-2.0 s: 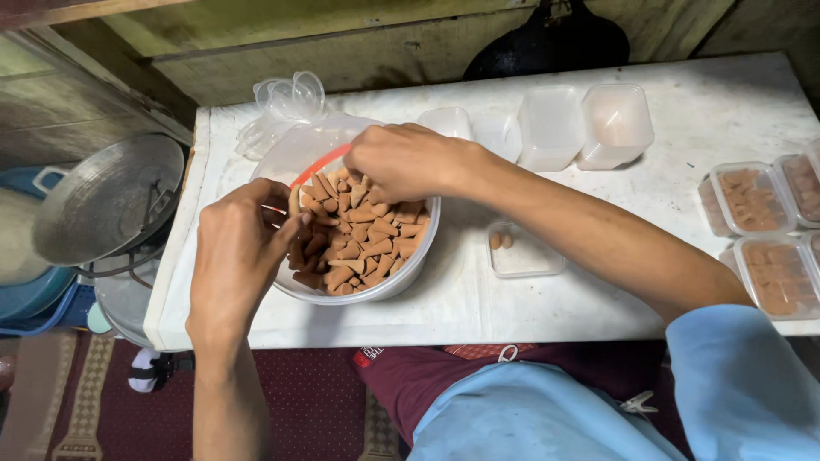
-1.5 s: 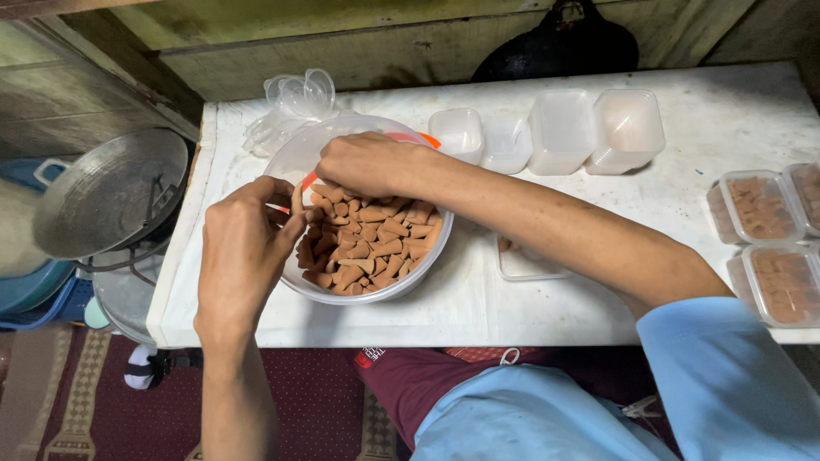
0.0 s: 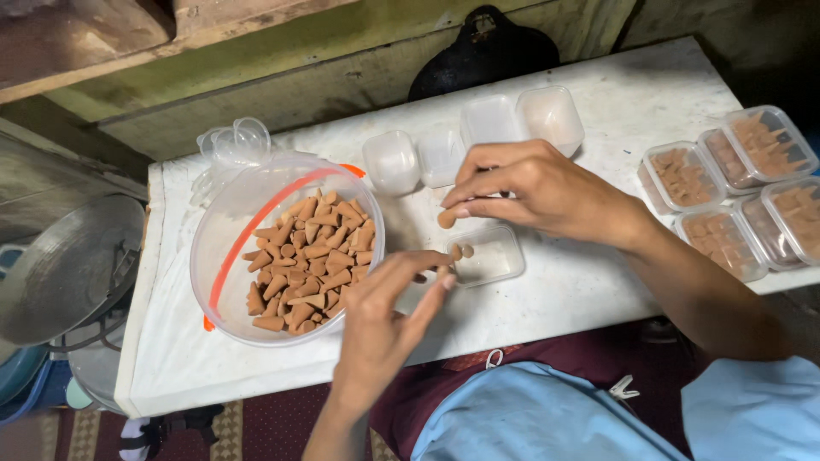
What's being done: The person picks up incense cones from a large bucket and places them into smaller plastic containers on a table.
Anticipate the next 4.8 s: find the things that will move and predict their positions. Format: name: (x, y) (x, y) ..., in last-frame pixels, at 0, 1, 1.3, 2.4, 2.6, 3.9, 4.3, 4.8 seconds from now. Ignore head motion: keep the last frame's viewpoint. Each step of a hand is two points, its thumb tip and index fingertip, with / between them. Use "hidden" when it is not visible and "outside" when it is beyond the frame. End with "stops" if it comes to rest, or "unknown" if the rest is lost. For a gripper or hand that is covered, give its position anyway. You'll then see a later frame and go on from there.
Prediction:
brown incense cone: (447, 218) (492, 244) stops
left hand: (453, 279)/(450, 263) (481, 248)/(481, 246) (481, 250)/(478, 246) (473, 256)/(468, 249) (477, 265)/(475, 255) (269, 289)/(274, 278) (280, 279)/(281, 271) (270, 265)/(274, 258)
right hand: (459, 213)/(445, 202) (498, 241)/(502, 243) (499, 241)/(503, 246) (498, 226)/(500, 225) (476, 208)/(477, 202) (320, 255)/(321, 245) (326, 238)/(326, 236) (326, 218)/(330, 215)

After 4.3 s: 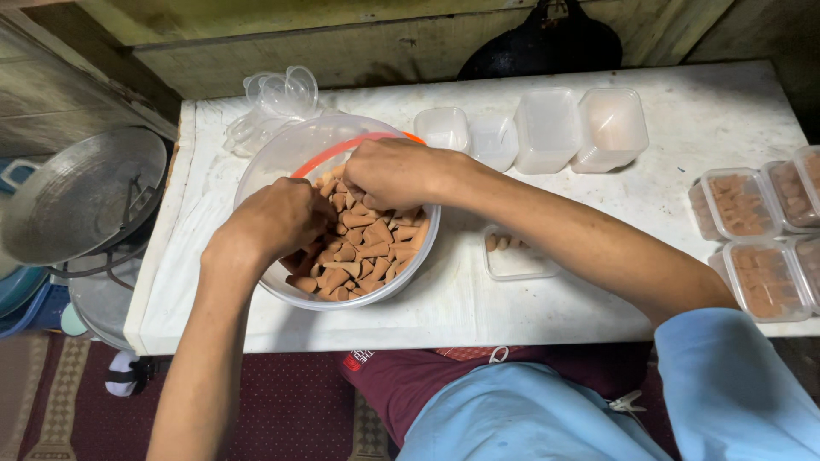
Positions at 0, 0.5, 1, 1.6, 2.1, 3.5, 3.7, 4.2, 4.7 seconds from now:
left hand: (323, 238)/(323, 229) (308, 222)/(311, 216) (274, 211)/(288, 187) (332, 230)/(336, 217) (303, 207)/(306, 179) (282, 206)/(281, 191) (287, 205)/(280, 192) (335, 257)/(328, 245) (312, 264)/(309, 249)
right hand: (374, 204)/(374, 202) (374, 183)/(379, 181) (345, 187)/(346, 182) (378, 184)/(372, 182) (372, 162)/(362, 157) (355, 158)/(361, 162) (354, 145)/(356, 149) (409, 207)/(404, 199) (376, 208)/(376, 203)

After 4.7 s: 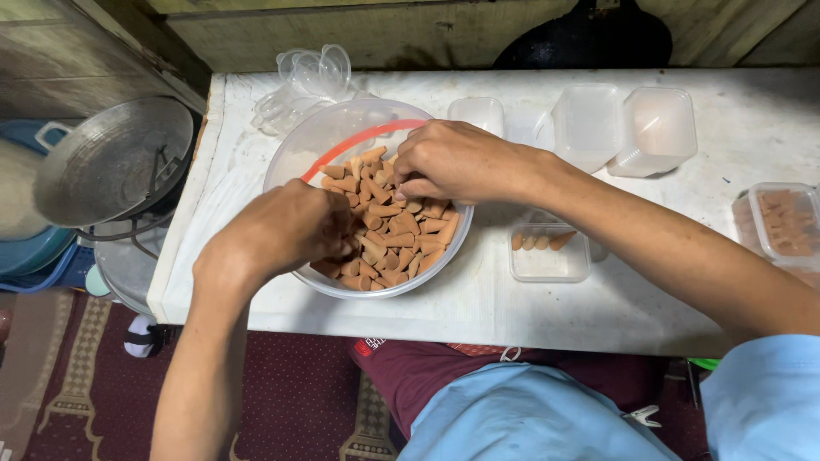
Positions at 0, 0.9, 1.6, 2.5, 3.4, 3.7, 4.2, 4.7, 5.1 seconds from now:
tan incense cone: hidden hidden (488, 209) hidden hidden hidden (515, 257) stops
tan incense cone: hidden hidden (513, 180) hidden hidden (528, 255) stops
left hand: (338, 252)/(335, 236) (331, 253)/(329, 239) (461, 203)/(466, 193) (517, 249)/(529, 246) (527, 253)/(527, 241) (518, 256)/(521, 242) (500, 203)/(494, 201) (334, 225)/(349, 207) (339, 225)/(341, 214)
right hand: (407, 199)/(407, 194) (407, 197)/(409, 194) (533, 171)/(527, 153) (547, 253)/(556, 260) (549, 250)/(550, 250) (567, 243)/(563, 241) (531, 167)/(532, 159) (429, 228)/(421, 225) (379, 282)/(394, 254)

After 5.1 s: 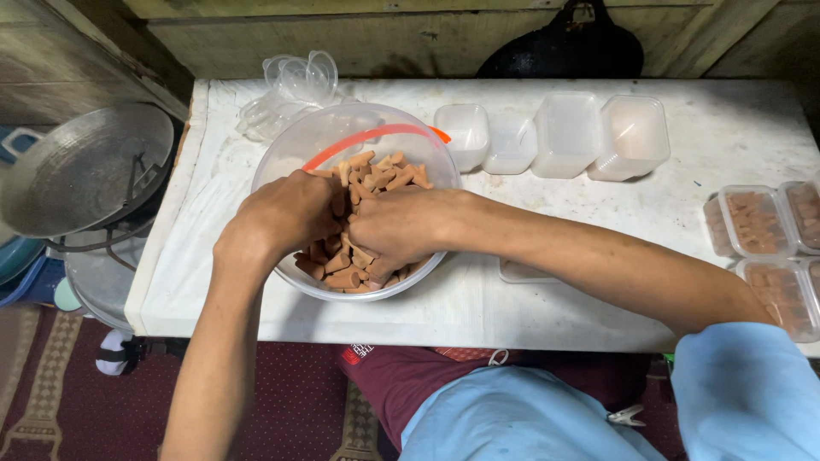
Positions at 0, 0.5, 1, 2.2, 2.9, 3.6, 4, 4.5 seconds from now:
brown incense cone: hidden hidden hidden hidden hidden hidden (345, 217) (575, 272)
tan incense cone: hidden hidden hidden hidden hidden hidden (385, 171) (570, 202)
left hand: (331, 228)/(332, 216) (321, 258)/(320, 240) (300, 242)/(294, 226) (310, 229)/(314, 215) (330, 214)/(338, 204) (371, 251)/(356, 233) (379, 228)/(374, 203) (577, 283)/(574, 265)
right hand: (372, 283)/(387, 256) (390, 165)/(380, 151) (359, 218)/(360, 202) (387, 168)/(386, 164) (386, 169)/(386, 165) (390, 170)/(388, 166) (387, 166)/(380, 158) (580, 201)/(574, 190)

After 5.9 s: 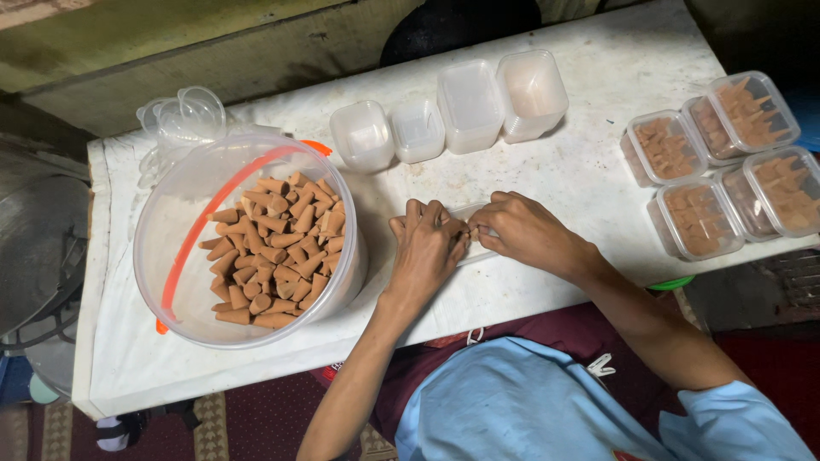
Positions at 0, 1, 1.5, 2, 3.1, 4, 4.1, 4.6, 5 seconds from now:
left hand: (462, 240)/(464, 236) (464, 244)/(459, 232) (465, 246)/(462, 234) (459, 251)/(460, 233) (466, 240)/(462, 234) (450, 246)/(451, 238) (450, 250)/(452, 241) (206, 235)/(216, 213) (197, 250)/(217, 233)
right hand: (482, 237)/(485, 241) (490, 215)/(488, 210) (484, 211)/(487, 214) (490, 207)/(489, 210) (473, 214)/(484, 219) (465, 189)/(467, 183) (448, 176)/(448, 170) (293, 222)/(295, 217) (258, 236)/(264, 216)

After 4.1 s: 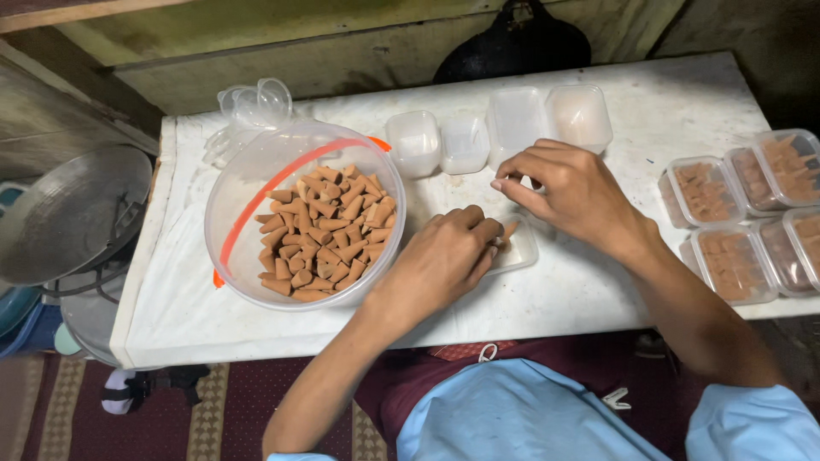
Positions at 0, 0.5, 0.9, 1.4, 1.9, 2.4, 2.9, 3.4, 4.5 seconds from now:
tan incense cone: hidden hidden hidden hidden (297, 211) (468, 252) hidden hidden (483, 262)
brown incense cone: hidden hidden hidden hidden (343, 199) (494, 233) (493, 256) hidden hidden
left hand: (491, 250)/(492, 243) (272, 204)/(284, 186) (255, 220)/(273, 208) (261, 225)/(276, 213) (280, 218)/(287, 208) (462, 277)/(474, 269) (481, 266)/(480, 267) (480, 267)/(477, 266) (475, 269)/(473, 264)
right hand: (499, 181)/(499, 176) (354, 202)/(356, 198) (313, 215)/(320, 198) (343, 193)/(340, 183) (347, 196)/(340, 188) (512, 228)/(501, 221) (494, 253)/(493, 254) (497, 260)/(504, 267) (513, 207)/(510, 203)

